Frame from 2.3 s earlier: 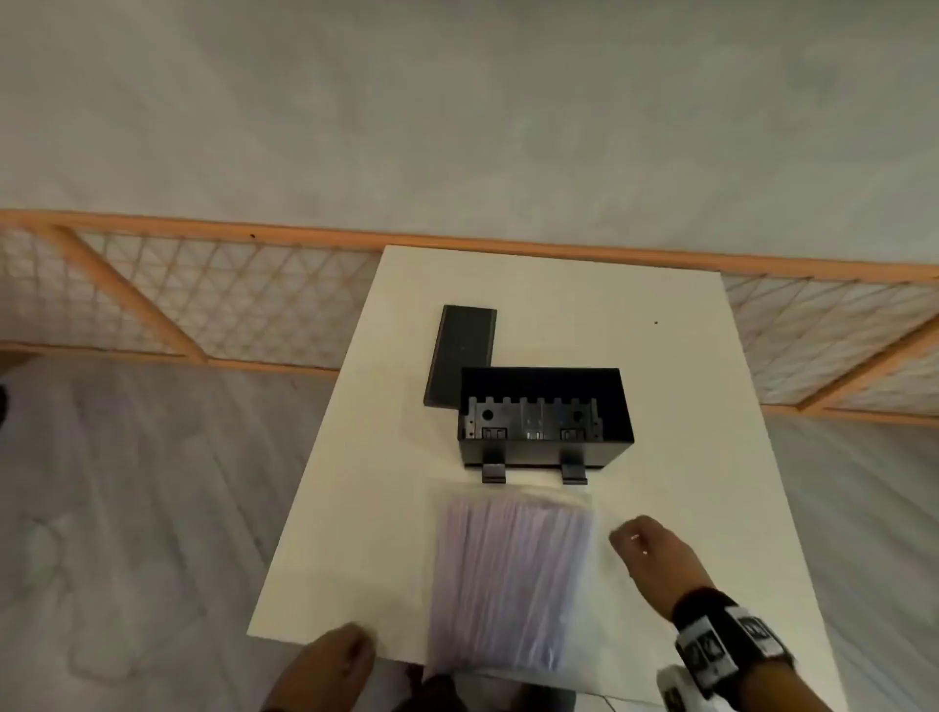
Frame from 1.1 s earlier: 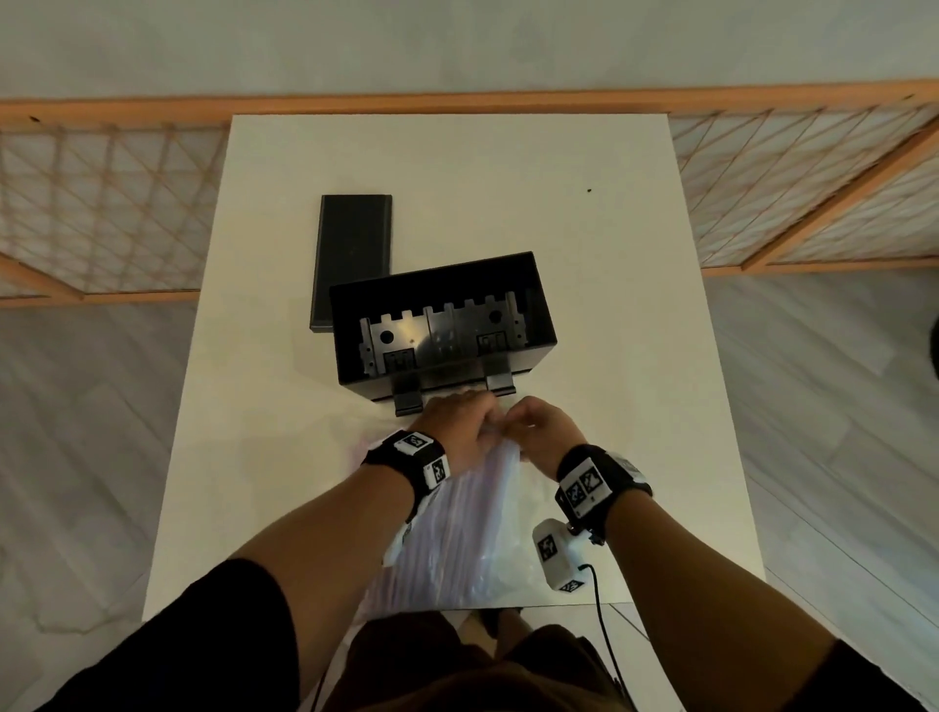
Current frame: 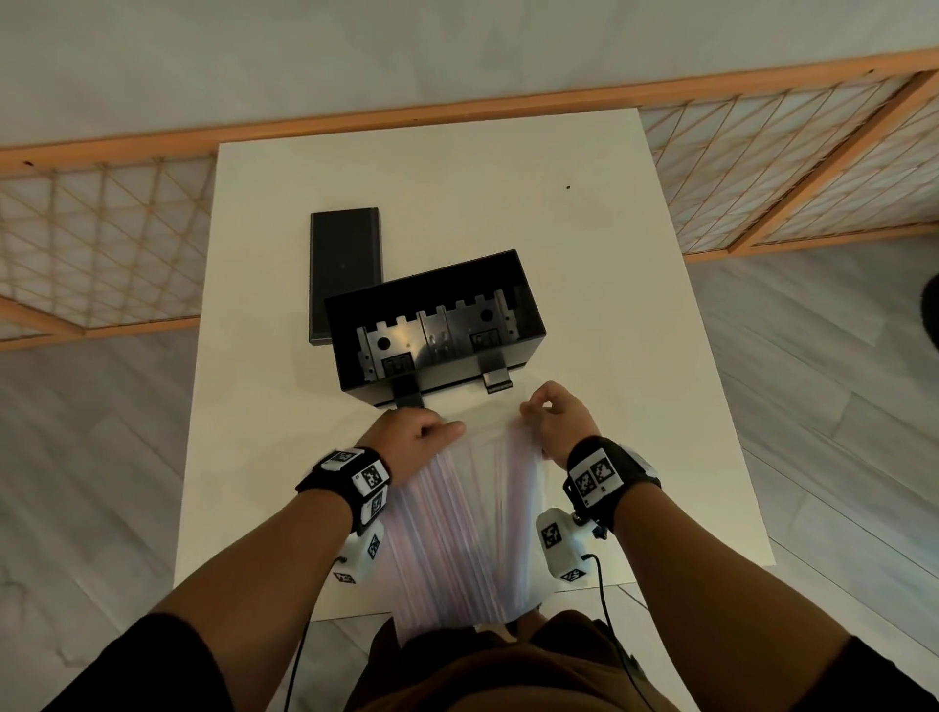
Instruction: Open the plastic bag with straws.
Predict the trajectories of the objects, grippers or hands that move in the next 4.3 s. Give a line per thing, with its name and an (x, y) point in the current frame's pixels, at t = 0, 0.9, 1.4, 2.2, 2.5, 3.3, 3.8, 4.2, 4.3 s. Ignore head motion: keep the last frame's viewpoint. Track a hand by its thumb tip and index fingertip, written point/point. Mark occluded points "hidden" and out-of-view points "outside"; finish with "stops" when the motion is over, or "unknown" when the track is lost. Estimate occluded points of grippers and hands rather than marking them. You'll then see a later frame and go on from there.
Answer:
clear plastic bag: (462, 521) (458, 496) (482, 501) (437, 466) (432, 487) (411, 487) (388, 496) (361, 471) (356, 464)
bunch of pink and blue striped straws: (455, 536) (455, 504) (479, 506) (437, 466) (435, 483) (420, 482) (389, 479) (364, 447) (360, 445)
left hand: (461, 424)/(428, 449) (450, 426)/(424, 468) (390, 488)/(351, 518) (316, 500)/(303, 478) (342, 482)/(345, 457) (323, 472)/(335, 476) (332, 473)/(317, 414) (405, 525)/(341, 380) (393, 506)/(317, 358)
right hand: (526, 403)/(532, 412) (481, 433)/(489, 405) (530, 409)/(529, 413) (549, 444)/(549, 451) (528, 446)/(528, 465) (450, 567)/(462, 423) (404, 498)/(397, 464) (377, 484)/(344, 448) (385, 461)/(346, 431)

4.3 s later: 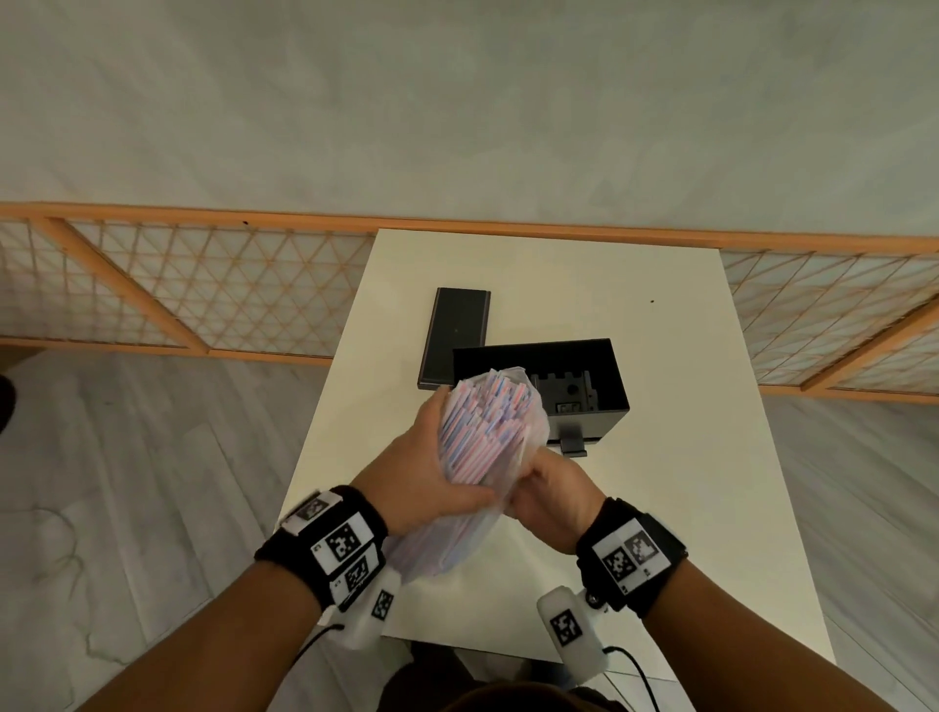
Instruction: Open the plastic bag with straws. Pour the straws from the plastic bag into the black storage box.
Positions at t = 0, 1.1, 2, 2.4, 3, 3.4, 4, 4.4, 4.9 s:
clear plastic bag: (469, 473) (464, 407) (460, 391) (472, 383) (482, 371) (490, 340) (495, 339) (498, 335) (497, 323)
bunch of pink and blue striped straws: (475, 458) (481, 396) (461, 386) (466, 377) (473, 370) (493, 359) (503, 363) stops
left hand: (505, 503)/(463, 382) (510, 401)/(489, 353) (458, 375)/(454, 357) (446, 347)/(445, 351) (456, 326)/(455, 338) (496, 313)/(485, 315) (482, 316)/(450, 315) (460, 287)/(455, 318) (474, 268)/(458, 294)
right hand: (496, 473)/(465, 446) (483, 378)/(457, 393) (503, 356)/(463, 375) (531, 365)/(493, 383) (494, 449)/(537, 334) (523, 347)/(506, 339) (492, 344)/(492, 319) (496, 330)/(503, 309) (510, 307)/(507, 273)

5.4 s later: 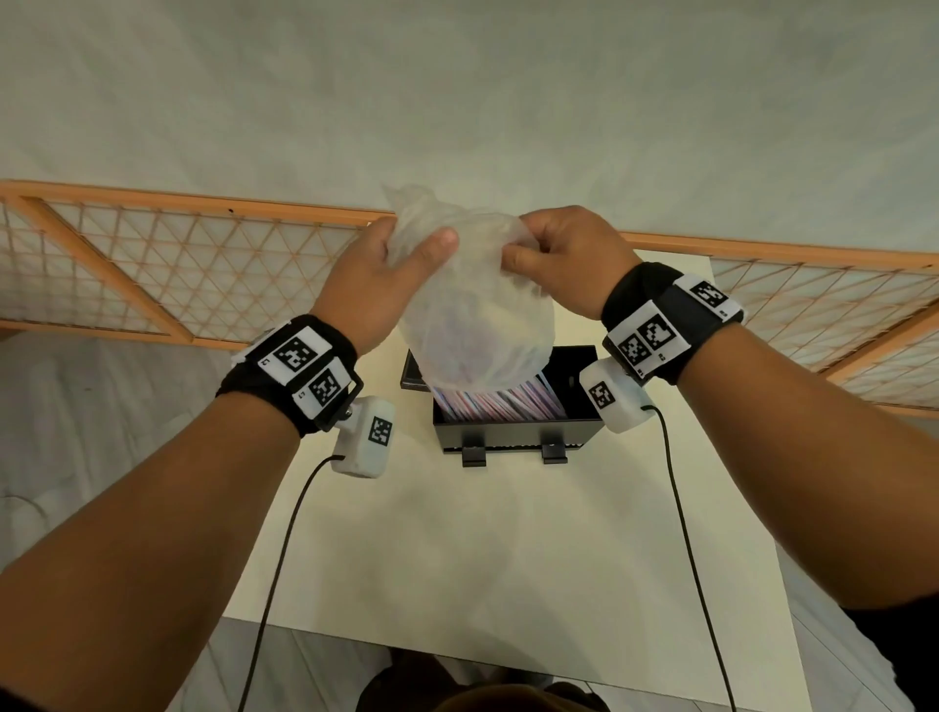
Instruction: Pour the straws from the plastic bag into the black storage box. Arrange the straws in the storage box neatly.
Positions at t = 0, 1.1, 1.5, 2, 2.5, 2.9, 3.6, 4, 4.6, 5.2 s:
clear plastic bag: (475, 297) hidden (399, 568) (288, 386) (340, 398) stops
bunch of pink and blue striped straws: (491, 385) (491, 385) (491, 385) (491, 385) (491, 385) (470, 364) (464, 411) (462, 416) (463, 400) (470, 409)
black storage box: (518, 402) (518, 402) (518, 402) (518, 402) (513, 396) (516, 397) (510, 451) stops
left hand: (450, 234)/(435, 244) (420, 406)/(385, 366) (462, 562)/(431, 481) (363, 432)/(338, 403) (390, 452)/(361, 386) (455, 418)/(446, 412) (455, 463)/(427, 425) (492, 501)/(483, 499) (480, 473)/(470, 460) (496, 479)/(493, 477)
right hand: (503, 252)/(505, 263) (465, 419)/(452, 433) (430, 533)/(424, 537) (475, 453)/(466, 430) (546, 402)/(541, 401) (552, 403)/(554, 410) (522, 461)/(533, 449) (541, 438)/(546, 441) (511, 469)/(510, 458) (552, 436)/(566, 451)

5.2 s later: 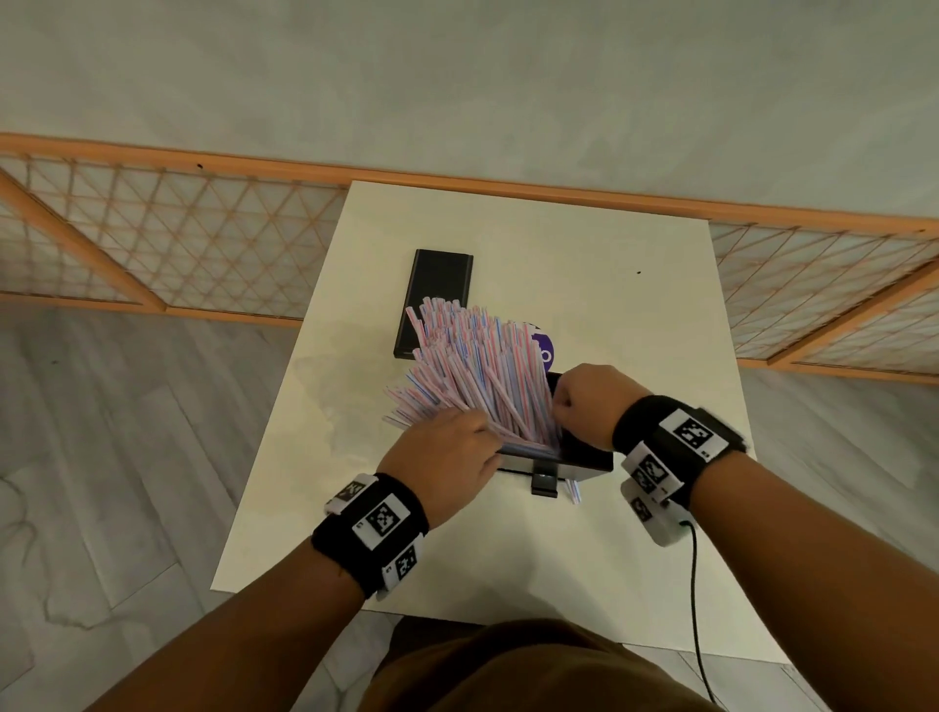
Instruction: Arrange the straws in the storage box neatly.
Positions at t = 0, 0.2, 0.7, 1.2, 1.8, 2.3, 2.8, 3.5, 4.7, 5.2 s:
bunch of pink and blue striped straws: (477, 379) (477, 378) (473, 377) (472, 373) (474, 364) (477, 370) (477, 368) (470, 368) (464, 364) (474, 372)
left hand: (504, 450)/(499, 447) (500, 454)/(481, 455) (486, 448)/(495, 432) (510, 441)/(482, 393) (470, 398)/(432, 370) (504, 454)/(479, 413) (449, 432)/(461, 431) (447, 426)/(411, 385) (319, 293)/(314, 320) (447, 350)/(450, 371)
right hand: (559, 404)/(573, 420) (557, 413)/(568, 418) (545, 400)/(553, 412) (514, 388)/(524, 386) (486, 434)/(486, 427) (525, 448)/(542, 435) (510, 435)/(513, 432) (479, 423)/(499, 424) (459, 436)/(487, 396) (503, 425)/(510, 361)

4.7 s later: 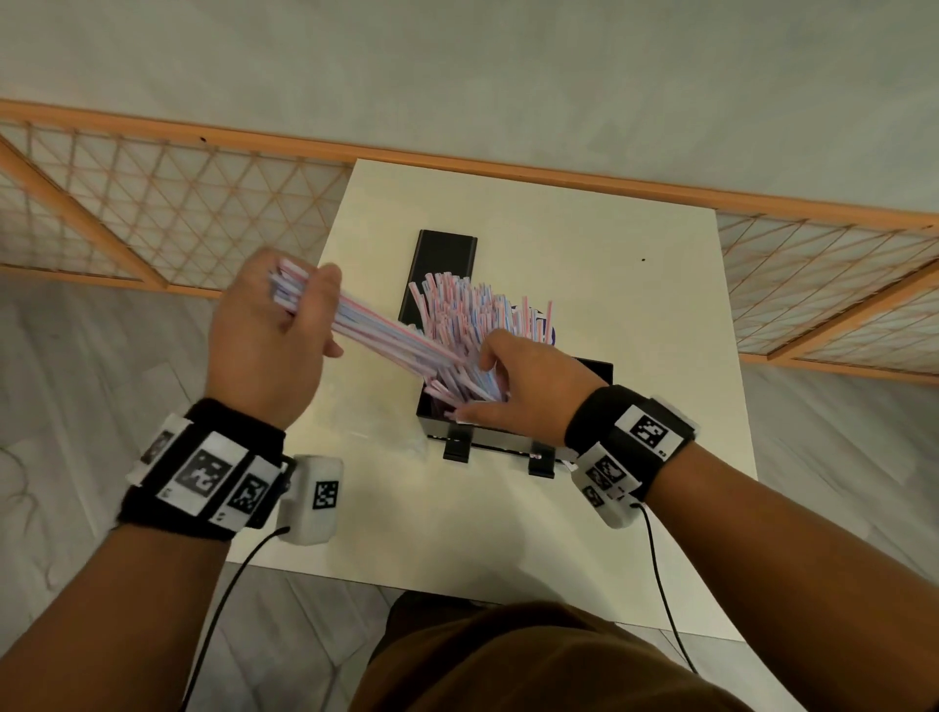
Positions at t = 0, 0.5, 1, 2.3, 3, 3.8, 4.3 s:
left hand: (323, 259)/(317, 287) (449, 325)/(452, 346) (493, 417)/(486, 396) (470, 410)/(470, 410) (460, 411)/(469, 406) (444, 415)/(414, 372) (473, 407)/(452, 411)
right hand: (459, 410)/(488, 372) (503, 401)/(512, 339) (504, 418)/(516, 409) (507, 377)/(530, 388) (510, 365)/(517, 364) (486, 410)/(502, 404) (492, 427)/(516, 418)

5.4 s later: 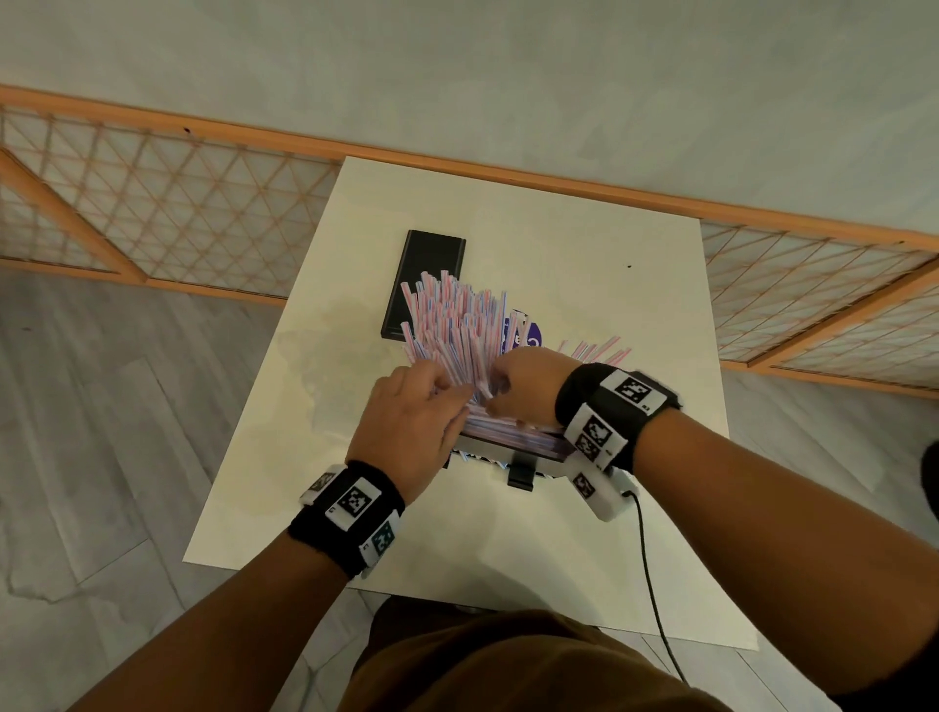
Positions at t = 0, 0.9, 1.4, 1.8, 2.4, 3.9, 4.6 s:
bunch of pink and blue striped straws: (462, 349) (475, 361) (466, 369) (463, 369) (463, 367) (450, 362) (457, 363)
left hand: (462, 412)/(464, 396) (464, 421)/(442, 431) (483, 445)/(451, 431) (483, 446)/(453, 430) (482, 444)/(454, 430) (459, 400)/(401, 382) (416, 339)/(408, 348)
right hand: (488, 400)/(505, 401) (556, 382)/(575, 374) (523, 376)/(522, 372) (502, 390)/(504, 379) (518, 341)/(532, 349) (474, 420)/(493, 420) (481, 398)/(496, 387)

